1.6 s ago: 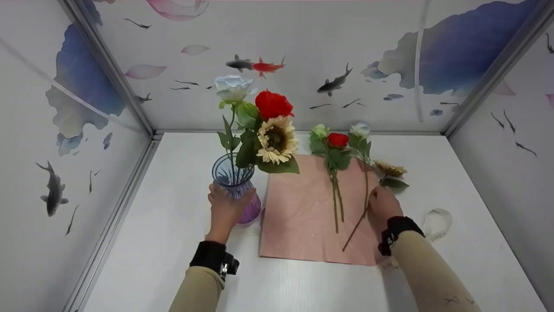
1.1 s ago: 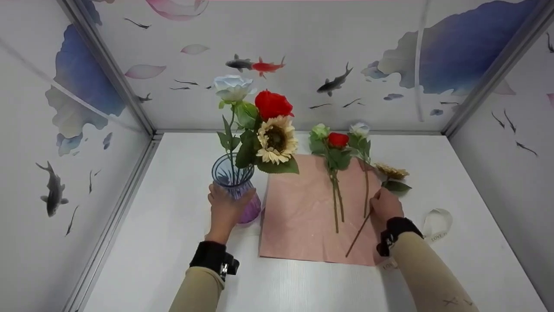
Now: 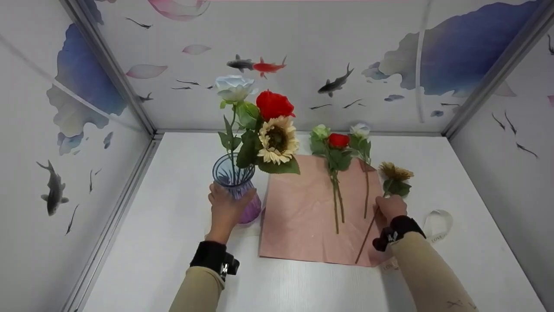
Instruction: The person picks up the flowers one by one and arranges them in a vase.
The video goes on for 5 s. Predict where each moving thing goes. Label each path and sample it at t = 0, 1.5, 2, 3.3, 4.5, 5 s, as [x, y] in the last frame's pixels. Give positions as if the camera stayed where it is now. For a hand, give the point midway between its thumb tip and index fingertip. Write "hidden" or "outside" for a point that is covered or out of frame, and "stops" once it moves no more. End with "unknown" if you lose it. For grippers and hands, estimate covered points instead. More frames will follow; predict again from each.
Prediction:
yellow sunflower: [393, 184] [402, 148] [407, 137] [401, 106] [376, 109] [345, 125]
right hand: [382, 206] [384, 172] [381, 163] [357, 139] [320, 143] [296, 153]

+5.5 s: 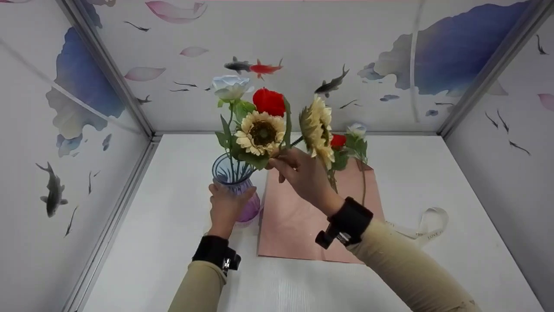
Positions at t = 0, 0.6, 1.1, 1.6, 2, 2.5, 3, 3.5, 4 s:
yellow sunflower: [307, 137] [295, 150] [282, 160] [278, 162] [281, 166] [275, 164] [284, 148] [283, 138] [281, 135]
right hand: [274, 162] [265, 171] [256, 167] [256, 172] [256, 174] [254, 176] [255, 166] [256, 160] [257, 163]

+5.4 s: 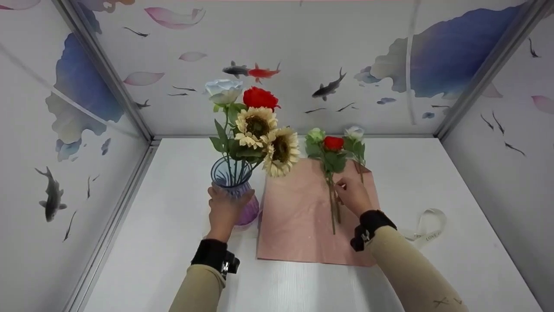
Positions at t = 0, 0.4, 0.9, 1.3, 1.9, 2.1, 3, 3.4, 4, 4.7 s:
pale blue rose: [357, 153] [357, 153] [357, 153] [357, 153] [357, 153] [357, 153] [359, 155] [358, 156] [362, 155] [383, 132]
right hand: [339, 188] [349, 190] [357, 194] [359, 195] [359, 195] [359, 196] [363, 203] [368, 203] [370, 200] [365, 188]

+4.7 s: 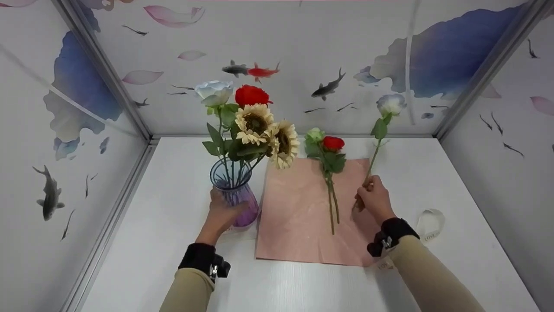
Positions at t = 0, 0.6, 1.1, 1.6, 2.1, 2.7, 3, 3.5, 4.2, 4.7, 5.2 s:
pale blue rose: [382, 132] [375, 119] [373, 119] [367, 112] [358, 108] [340, 103] [325, 104] [290, 94] [292, 128] [291, 129] [283, 141]
right hand: [364, 188] [346, 181] [327, 180] [308, 179] [279, 176] [267, 168] [261, 170] [256, 176] [252, 160] [263, 153] [261, 168]

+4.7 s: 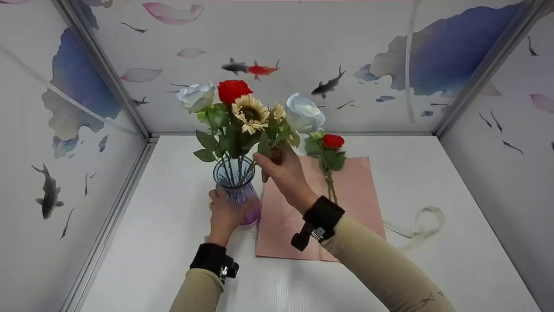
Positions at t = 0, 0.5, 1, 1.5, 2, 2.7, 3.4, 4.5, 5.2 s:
pale blue rose: [291, 127] [284, 138] [284, 131] [277, 126] [283, 132] [278, 140] stops
light green rose: [315, 146] [315, 146] [315, 146] [315, 146] [315, 146] [315, 146] [315, 146] [318, 147] [318, 157]
pink wrapping paper: [301, 214] [301, 214] [301, 214] [301, 214] [301, 214] [301, 214] [301, 214] [301, 214] [321, 211]
right hand: [263, 151] [261, 166] [264, 151] [260, 157] [262, 166] [300, 177] [331, 183] [337, 199] [347, 194]

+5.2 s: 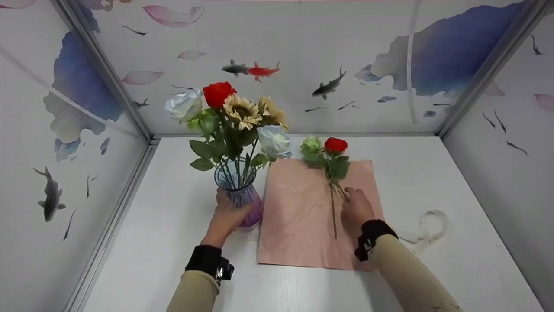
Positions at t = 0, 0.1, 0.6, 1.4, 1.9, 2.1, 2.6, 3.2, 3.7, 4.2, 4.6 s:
light green rose: [318, 159] [318, 160] [307, 173] [311, 168] [306, 170] [308, 168] [311, 156] [379, 132] [384, 137] [378, 136] [367, 132]
right hand: [348, 196] [348, 196] [355, 201] [346, 191] [346, 192] [344, 193] [343, 182] [346, 166] [335, 161] [325, 157] [313, 154]

